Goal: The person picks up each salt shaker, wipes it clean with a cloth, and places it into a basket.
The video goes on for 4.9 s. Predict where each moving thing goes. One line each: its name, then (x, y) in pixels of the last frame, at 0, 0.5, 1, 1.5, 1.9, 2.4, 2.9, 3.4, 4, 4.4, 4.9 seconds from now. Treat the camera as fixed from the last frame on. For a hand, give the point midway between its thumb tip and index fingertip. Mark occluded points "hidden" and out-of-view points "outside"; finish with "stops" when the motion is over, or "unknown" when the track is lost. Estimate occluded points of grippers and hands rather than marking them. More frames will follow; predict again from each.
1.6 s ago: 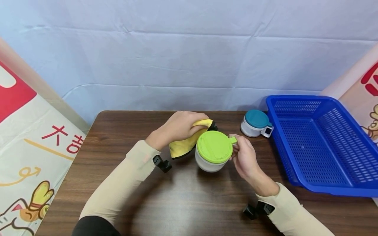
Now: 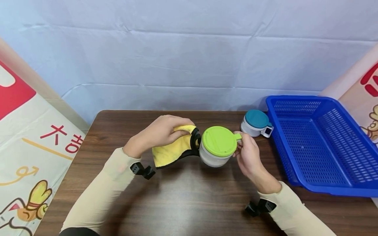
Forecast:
salt shaker with green lid: (218, 146) (218, 148) (217, 149) (216, 150) (214, 151) (213, 153) (212, 154) (212, 152) (215, 149) (218, 148) (219, 147)
yellow cloth with black edging: (175, 146) (178, 147) (180, 147) (183, 144) (186, 142) (190, 141) (191, 142) (191, 142) (190, 141) (185, 140) (179, 141)
left hand: (197, 133) (202, 135) (204, 131) (207, 128) (212, 125) (219, 125) (223, 127) (226, 128) (216, 127) (206, 126) (199, 127)

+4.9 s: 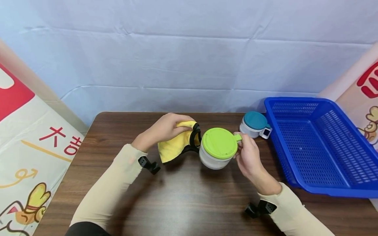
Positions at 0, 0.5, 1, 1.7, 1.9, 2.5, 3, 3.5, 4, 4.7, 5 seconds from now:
salt shaker with green lid: (218, 148) (220, 146) (219, 148) (219, 147) (219, 148) (216, 152) (214, 154) (213, 156) (212, 155) (217, 149) (219, 149)
yellow cloth with black edging: (178, 142) (178, 145) (180, 147) (184, 145) (184, 144) (187, 142) (190, 143) (191, 145) (191, 148) (185, 144) (179, 142)
left hand: (199, 128) (200, 132) (204, 136) (207, 131) (208, 131) (212, 127) (218, 128) (223, 130) (223, 133) (207, 131) (200, 128)
right hand: (242, 139) (242, 136) (242, 138) (242, 137) (241, 138) (239, 141) (237, 142) (235, 142) (235, 143) (240, 138) (241, 138)

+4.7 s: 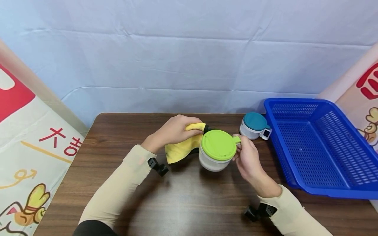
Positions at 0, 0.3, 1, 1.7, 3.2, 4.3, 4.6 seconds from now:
salt shaker with green lid: (217, 150) (219, 149) (220, 144) (215, 140) (213, 151) (210, 148) hidden
yellow cloth with black edging: (185, 144) (180, 143) (175, 143) (182, 139) (200, 142) (194, 127) hidden
left hand: (207, 131) (201, 129) (197, 129) (209, 129) (229, 139) (218, 123) unknown

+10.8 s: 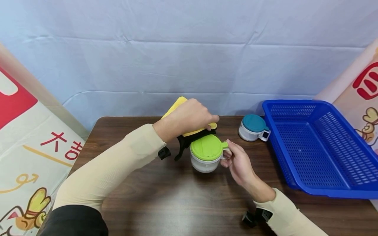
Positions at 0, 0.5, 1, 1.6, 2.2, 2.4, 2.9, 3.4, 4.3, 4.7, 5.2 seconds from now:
salt shaker with green lid: (206, 153) (208, 150) (209, 149) (209, 146) (210, 145) (210, 145) (212, 142) (217, 136) (207, 159) (206, 156) (205, 155)
yellow cloth with black edging: (191, 131) (186, 128) (179, 129) (172, 134) (165, 147) (164, 151) (185, 162) (197, 158) (195, 149) (193, 144) (190, 138)
left hand: (214, 128) (207, 125) (200, 125) (193, 129) (189, 143) (191, 148) (210, 159) (222, 154) (222, 147) (219, 140) (214, 135)

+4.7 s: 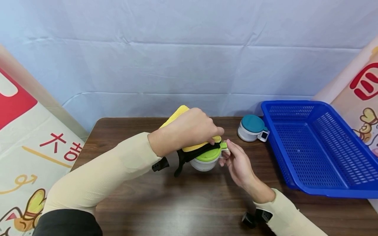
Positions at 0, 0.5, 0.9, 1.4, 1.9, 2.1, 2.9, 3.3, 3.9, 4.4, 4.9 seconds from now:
salt shaker with green lid: (206, 157) (204, 155) (204, 154) (206, 154) (206, 154) (207, 154) (210, 154) (211, 155) (213, 155) (215, 155) (223, 148)
yellow cloth with black edging: (192, 145) (189, 139) (188, 134) (182, 131) (178, 131) (172, 132) (142, 139) (136, 144) (137, 155) stops
left hand: (218, 141) (213, 135) (211, 131) (207, 126) (201, 125) (196, 125) (164, 132) (155, 138) (156, 146) stops
right hand: (232, 146) (232, 147) (232, 147) (233, 147) (234, 147) (235, 146) (238, 148) (239, 148) (240, 148) (242, 148) (251, 141)

